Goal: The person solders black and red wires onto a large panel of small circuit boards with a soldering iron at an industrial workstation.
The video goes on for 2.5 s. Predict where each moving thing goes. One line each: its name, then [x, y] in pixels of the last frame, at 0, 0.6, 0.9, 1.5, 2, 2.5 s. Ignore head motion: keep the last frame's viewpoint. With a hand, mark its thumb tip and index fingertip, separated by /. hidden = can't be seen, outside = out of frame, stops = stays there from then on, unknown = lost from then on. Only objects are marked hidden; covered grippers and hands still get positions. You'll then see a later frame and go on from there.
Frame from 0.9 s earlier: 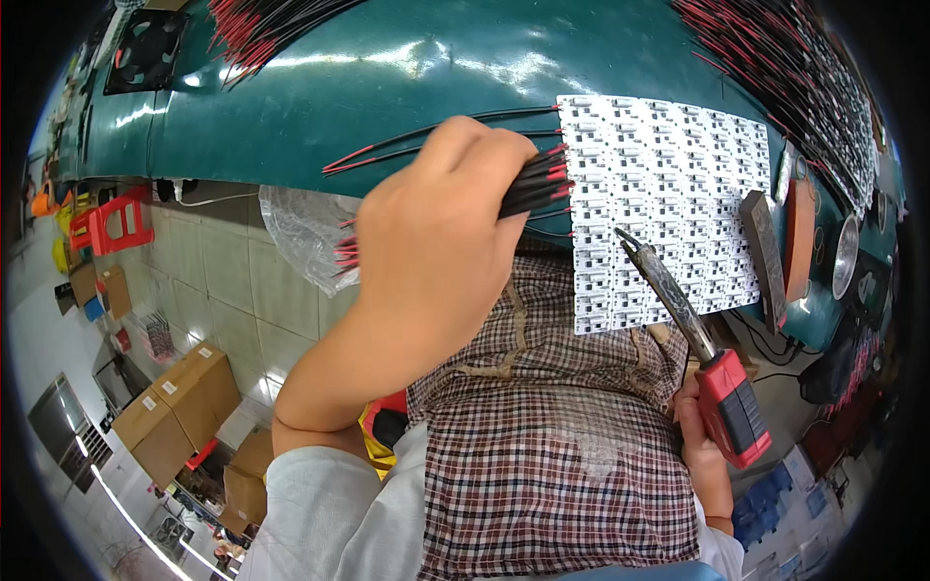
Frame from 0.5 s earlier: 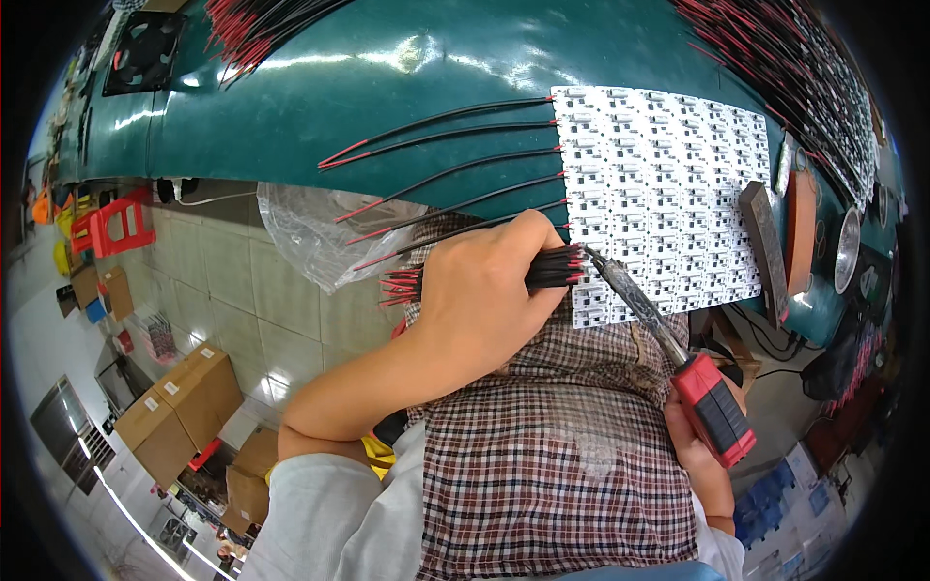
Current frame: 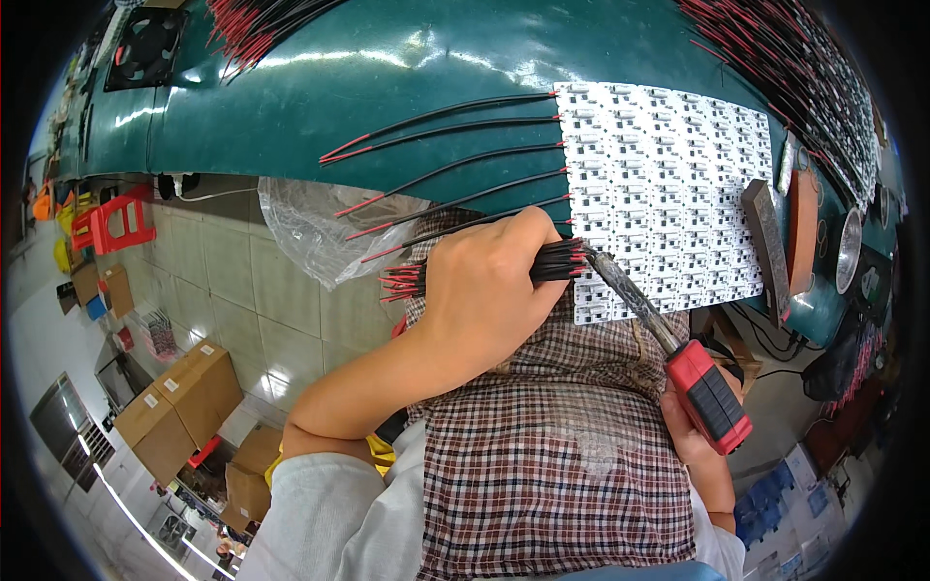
red and black soldering iron: [679, 356] [678, 362] [679, 366] [694, 361] [687, 377] [678, 370]
bundle of black and red wires: [484, 270] [486, 260] [486, 259] [480, 249] [491, 292] [490, 284]
left hand: [561, 254]/[541, 251] [560, 250]/[546, 241] [557, 251]/[547, 238] [550, 229]/[539, 220] [558, 284]/[553, 267] [564, 271]/[545, 265]

